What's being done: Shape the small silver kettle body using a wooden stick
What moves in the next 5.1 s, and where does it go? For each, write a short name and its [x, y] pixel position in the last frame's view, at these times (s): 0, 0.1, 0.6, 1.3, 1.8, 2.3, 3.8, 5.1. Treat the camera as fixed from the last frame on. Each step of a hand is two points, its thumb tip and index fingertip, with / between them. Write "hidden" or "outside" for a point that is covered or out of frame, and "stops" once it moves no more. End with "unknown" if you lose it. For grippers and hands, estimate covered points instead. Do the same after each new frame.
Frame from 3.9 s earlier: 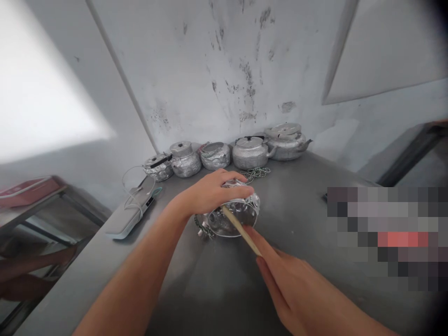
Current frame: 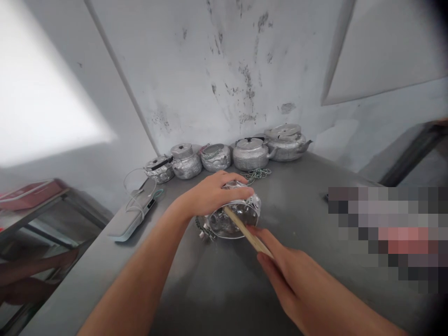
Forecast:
right hand: [264, 253]/[240, 219] [264, 253]/[240, 218] [264, 253]/[240, 220] [264, 253]/[240, 223] [265, 254]/[242, 221] [265, 254]/[242, 221] [265, 258]/[249, 236] [267, 248]/[247, 228]

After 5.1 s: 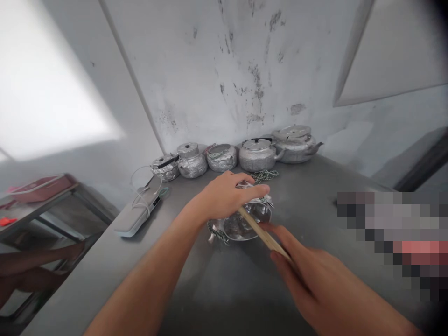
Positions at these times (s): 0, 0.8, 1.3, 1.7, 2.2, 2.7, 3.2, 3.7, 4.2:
wooden stick: [273, 245] [280, 266] [279, 269] [274, 265] stops
right hand: [276, 252]/[255, 230] [265, 244]/[261, 268] [272, 246]/[267, 275] [268, 248]/[274, 281] [270, 243]/[267, 272] [271, 246]/[267, 274] [272, 246]/[267, 276] stops

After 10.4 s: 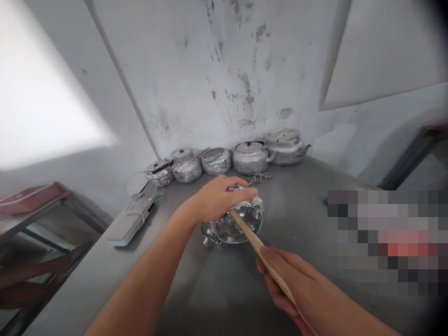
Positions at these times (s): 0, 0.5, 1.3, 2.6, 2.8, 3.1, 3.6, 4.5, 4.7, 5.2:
right hand: [259, 247]/[257, 274] [263, 247]/[259, 273] [265, 247]/[257, 272] [266, 250]/[257, 272] [264, 248]/[256, 272] [263, 248]/[259, 274] [268, 244]/[259, 269] [265, 247]/[257, 270] stops

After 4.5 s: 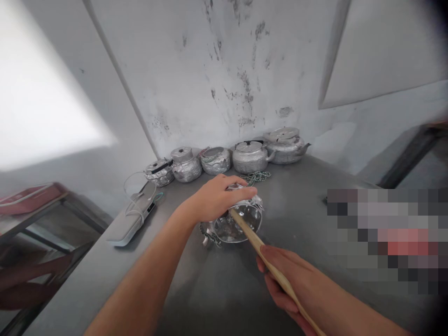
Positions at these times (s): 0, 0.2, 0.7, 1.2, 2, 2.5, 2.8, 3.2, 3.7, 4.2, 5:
right hand: [265, 246]/[257, 269] [265, 249]/[257, 272] [265, 246]/[256, 270] [263, 249]/[257, 271] [263, 250]/[257, 274] [262, 247]/[258, 271] [260, 247]/[258, 269] [261, 248]/[258, 272] [261, 245]/[259, 273] [265, 248]/[261, 274] [267, 249]/[261, 279]

